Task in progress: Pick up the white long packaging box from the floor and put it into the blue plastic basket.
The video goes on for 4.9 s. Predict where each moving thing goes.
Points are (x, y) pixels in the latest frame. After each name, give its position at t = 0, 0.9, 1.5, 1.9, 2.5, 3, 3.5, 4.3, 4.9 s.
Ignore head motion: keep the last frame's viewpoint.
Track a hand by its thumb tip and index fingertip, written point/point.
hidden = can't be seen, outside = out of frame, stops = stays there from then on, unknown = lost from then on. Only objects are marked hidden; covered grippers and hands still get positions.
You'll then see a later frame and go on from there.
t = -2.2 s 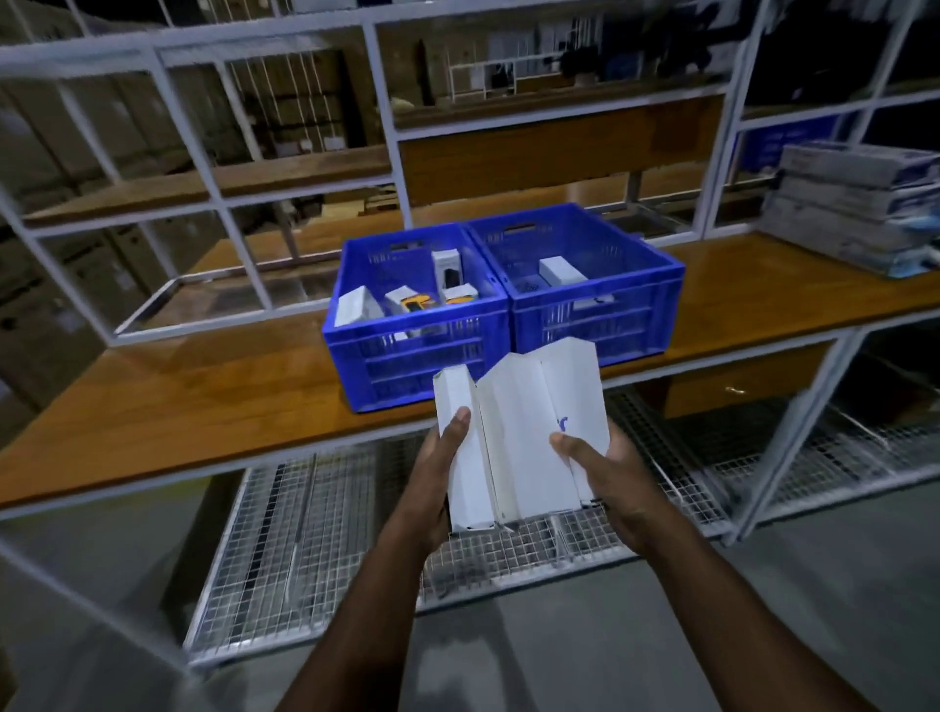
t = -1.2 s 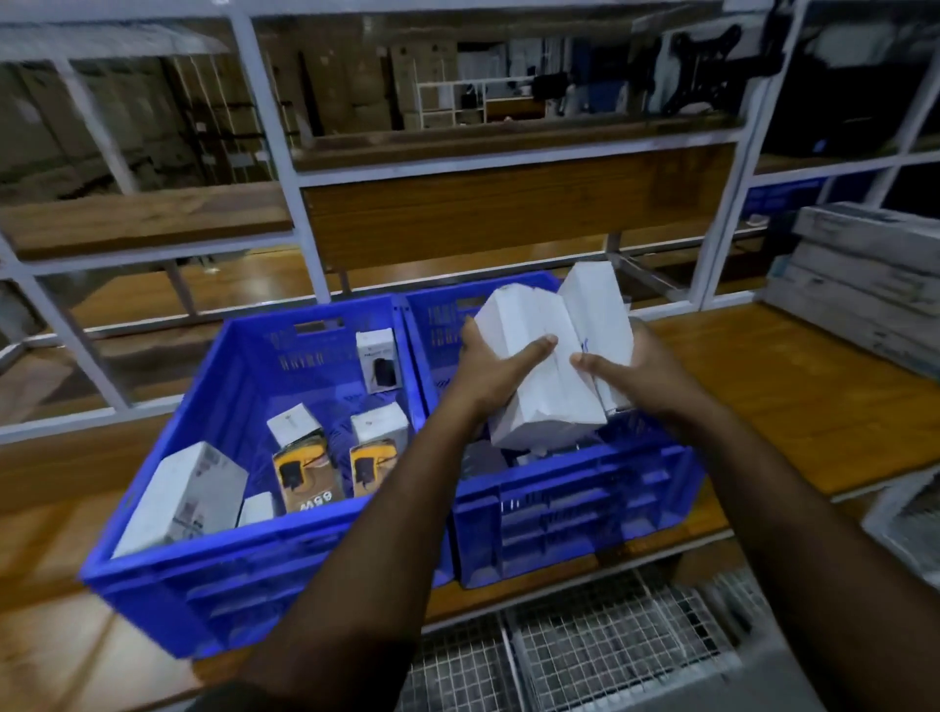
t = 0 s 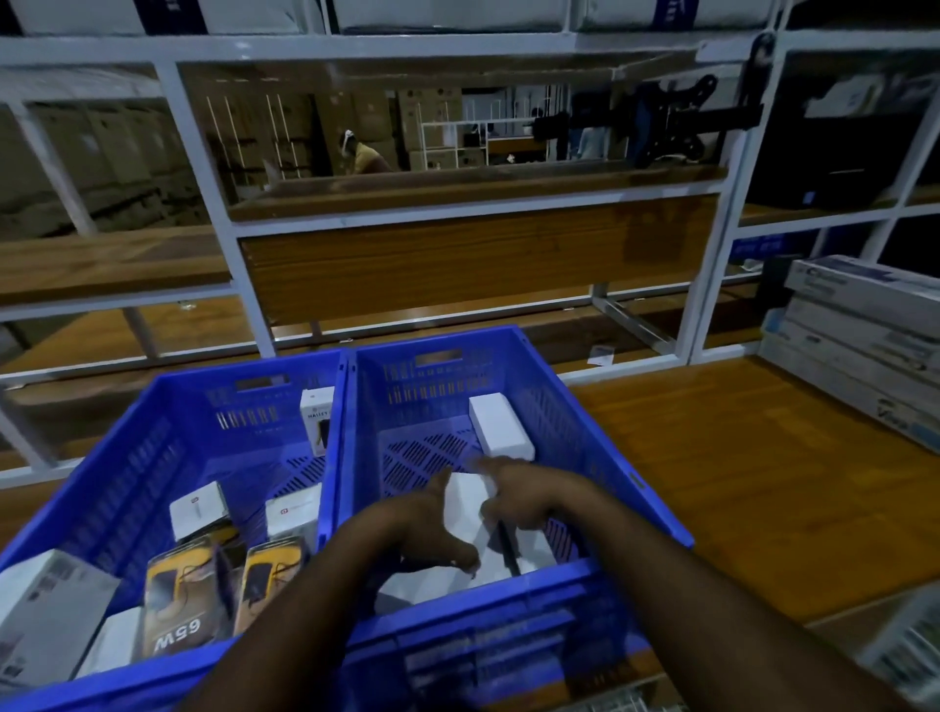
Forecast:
long white box: (467, 514) (441, 417) (465, 410) (462, 389) (438, 372) (459, 391) (462, 371) (473, 412) (466, 409)
left hand: (477, 562)/(443, 464) (420, 379)/(440, 394) (427, 399)/(451, 409) (445, 370)/(456, 387) (421, 366)/(434, 384) (453, 380)/(468, 388) (462, 383)/(462, 399) (457, 439)/(449, 446) (458, 465)/(448, 454)
right hand: (483, 512)/(474, 463) (488, 524)/(478, 513) (445, 406)/(440, 422) (428, 402)/(435, 379) (455, 392)/(460, 388) (465, 383)/(486, 345) (477, 378)/(483, 374) (519, 356)/(511, 369) (498, 381)/(498, 393)

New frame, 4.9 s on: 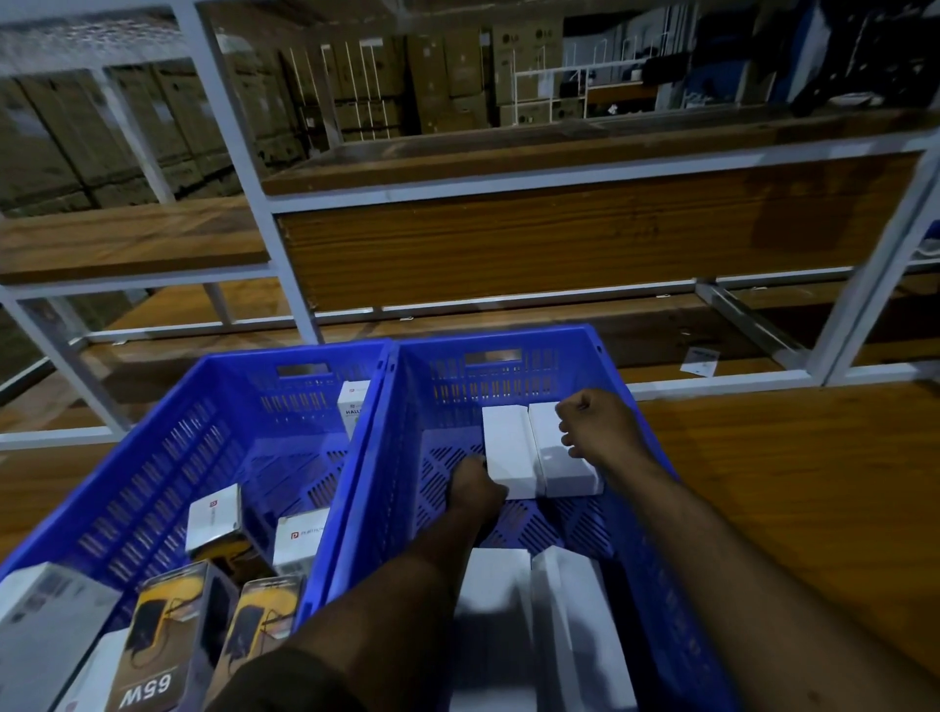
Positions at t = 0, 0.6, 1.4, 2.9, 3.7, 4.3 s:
long white box: (493, 625) (493, 625) (465, 535) (470, 422) (452, 464) (452, 440)
left hand: (503, 492)/(493, 475) (471, 449)/(453, 434) (480, 431)/(473, 454) (447, 401)/(471, 417) (451, 441)/(446, 438) unknown
right hand: (558, 406)/(557, 421) (490, 495)/(515, 515) (474, 459)/(492, 461) (501, 397)/(490, 408) (446, 485)/(448, 489) (478, 485)/(485, 488)

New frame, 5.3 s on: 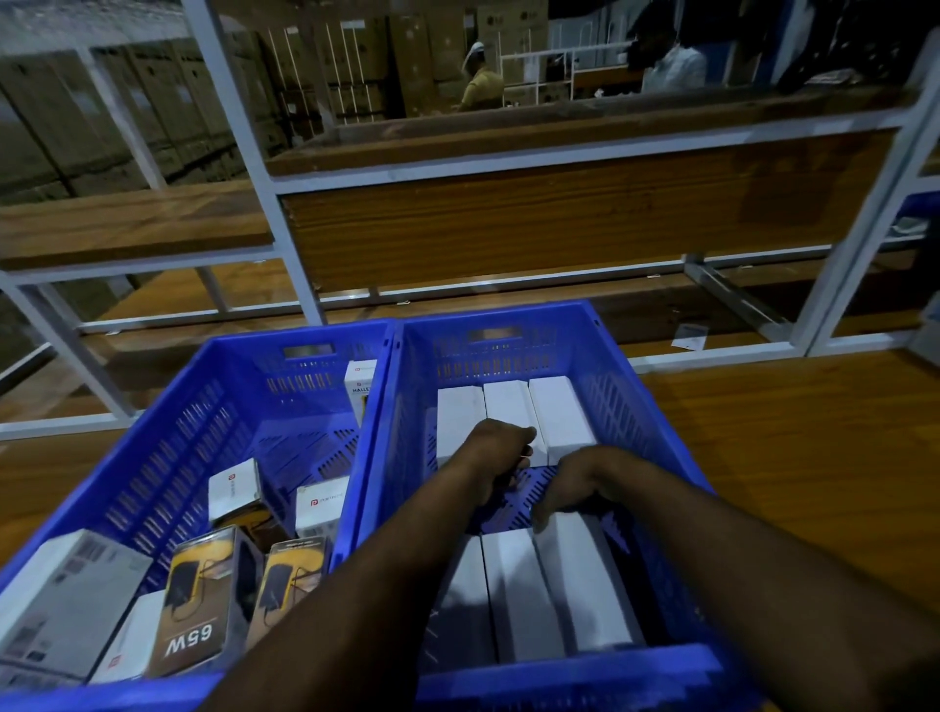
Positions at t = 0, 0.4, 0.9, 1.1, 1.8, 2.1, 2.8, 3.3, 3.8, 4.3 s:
long white box: (585, 581) (552, 461) (532, 395) (530, 397) (540, 388) (558, 391) (559, 382) (562, 358) stops
long white box: (521, 595) (521, 595) (521, 595) (521, 595) (521, 595) (521, 595) (521, 595) (521, 595) (526, 600) (520, 489)
left hand: (531, 431)/(531, 445) (558, 385)/(562, 431) (496, 374)/(531, 397) (496, 371)/(549, 401) (519, 408)/(531, 419) (540, 421)/(553, 432) (552, 417)/(564, 434) (490, 419)/(491, 434) (480, 410)/(481, 423) (495, 408)/(493, 427)
right hand: (530, 518)/(552, 496) (534, 385)/(557, 402) (556, 342)/(542, 349) (536, 351)/(533, 351) (522, 410)/(518, 424) (543, 414)/(538, 432) (561, 426)/(558, 428) (483, 539)/(519, 526) (495, 558)/(524, 542) (509, 431)/(520, 428)

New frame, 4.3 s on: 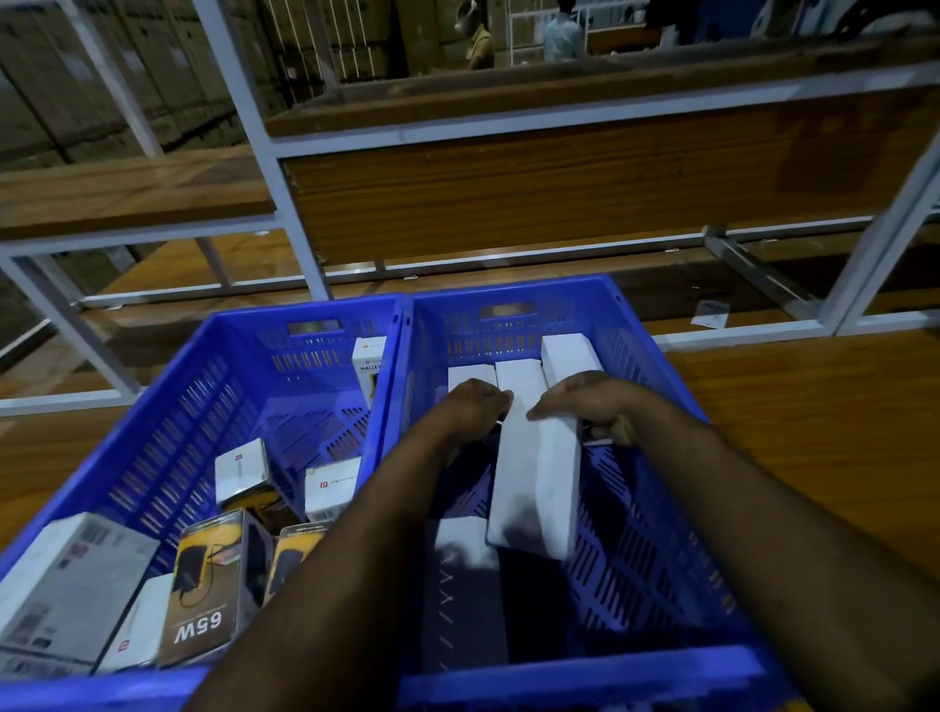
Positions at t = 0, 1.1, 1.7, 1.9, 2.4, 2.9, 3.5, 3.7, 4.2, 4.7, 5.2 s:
long white box: (536, 473) (515, 365) (516, 373) (521, 386) (505, 375) (526, 343) (546, 373) (546, 373) (555, 354) (559, 355) (535, 338)
left hand: (511, 389)/(509, 409) (491, 337)/(512, 352) (490, 316)/(521, 346) (497, 338)/(520, 368) (484, 338)/(498, 357) (505, 380)/(499, 394) (516, 428)/(521, 429) (521, 431)/(514, 420) (535, 425)/(516, 421) (510, 411)/(485, 404) (481, 386)/(480, 375)
right hand: (526, 413)/(537, 410) (549, 321)/(520, 331) (508, 340)/(525, 330) (519, 351)/(528, 361) (508, 357)/(504, 388) (499, 395)/(512, 394) (527, 426)/(528, 432) (534, 431)/(533, 433) (535, 412)/(532, 410) (519, 427)/(513, 431) (460, 525)/(475, 523)

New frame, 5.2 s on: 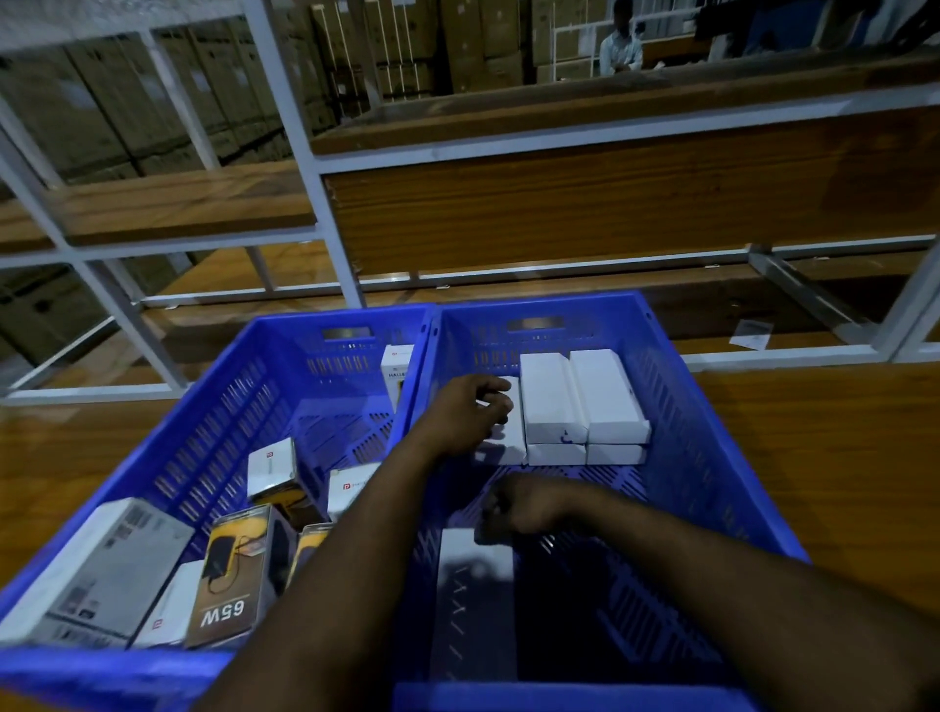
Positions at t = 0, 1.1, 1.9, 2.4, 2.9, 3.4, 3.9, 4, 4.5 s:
long white box with blue lettering: (474, 603) (499, 466) (512, 419) (504, 400) (497, 392) (496, 388) (497, 421) (501, 421) (497, 413)
left hand: (503, 399)/(503, 388) (510, 386)/(492, 380) (515, 381)/(519, 388) (497, 365)/(492, 374) (486, 342)/(510, 367) (476, 361)/(497, 374) (481, 390)/(491, 402) (492, 388)/(500, 404) (480, 438)/(486, 431)
right hand: (476, 536)/(490, 536) (507, 413)/(537, 400) (541, 368)/(545, 365) (521, 363)/(534, 373) (526, 373)/(505, 363) (546, 347)/(539, 356) (487, 412)/(500, 411) (486, 412)/(497, 418) (501, 442)/(499, 447)

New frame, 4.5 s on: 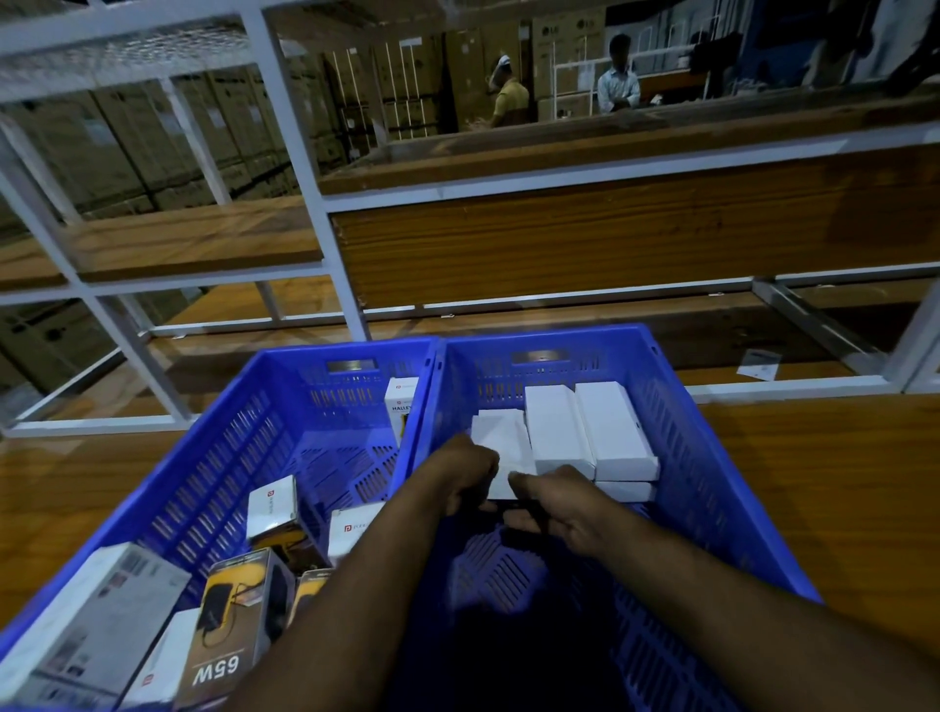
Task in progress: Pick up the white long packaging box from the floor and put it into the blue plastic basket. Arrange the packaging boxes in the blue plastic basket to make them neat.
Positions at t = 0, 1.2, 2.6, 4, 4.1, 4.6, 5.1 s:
long white box with blue lettering: (502, 451) (499, 429) (460, 428) stops
small white Halley charger box: (352, 530) (352, 530) (352, 530) (307, 453) (302, 428) (273, 418) (263, 418)
left hand: (485, 477)/(491, 469) (497, 466)/(485, 462) (433, 429)/(432, 404) (232, 378)/(246, 380) (241, 379)/(256, 381) (264, 384)/(303, 423) (268, 405)/(292, 398)
right hand: (506, 481)/(505, 485) (507, 489)/(501, 491) (448, 439)/(435, 446) (308, 433)/(353, 398) (305, 404)/(345, 393) (260, 421)/(294, 378) (278, 407)/(298, 413)

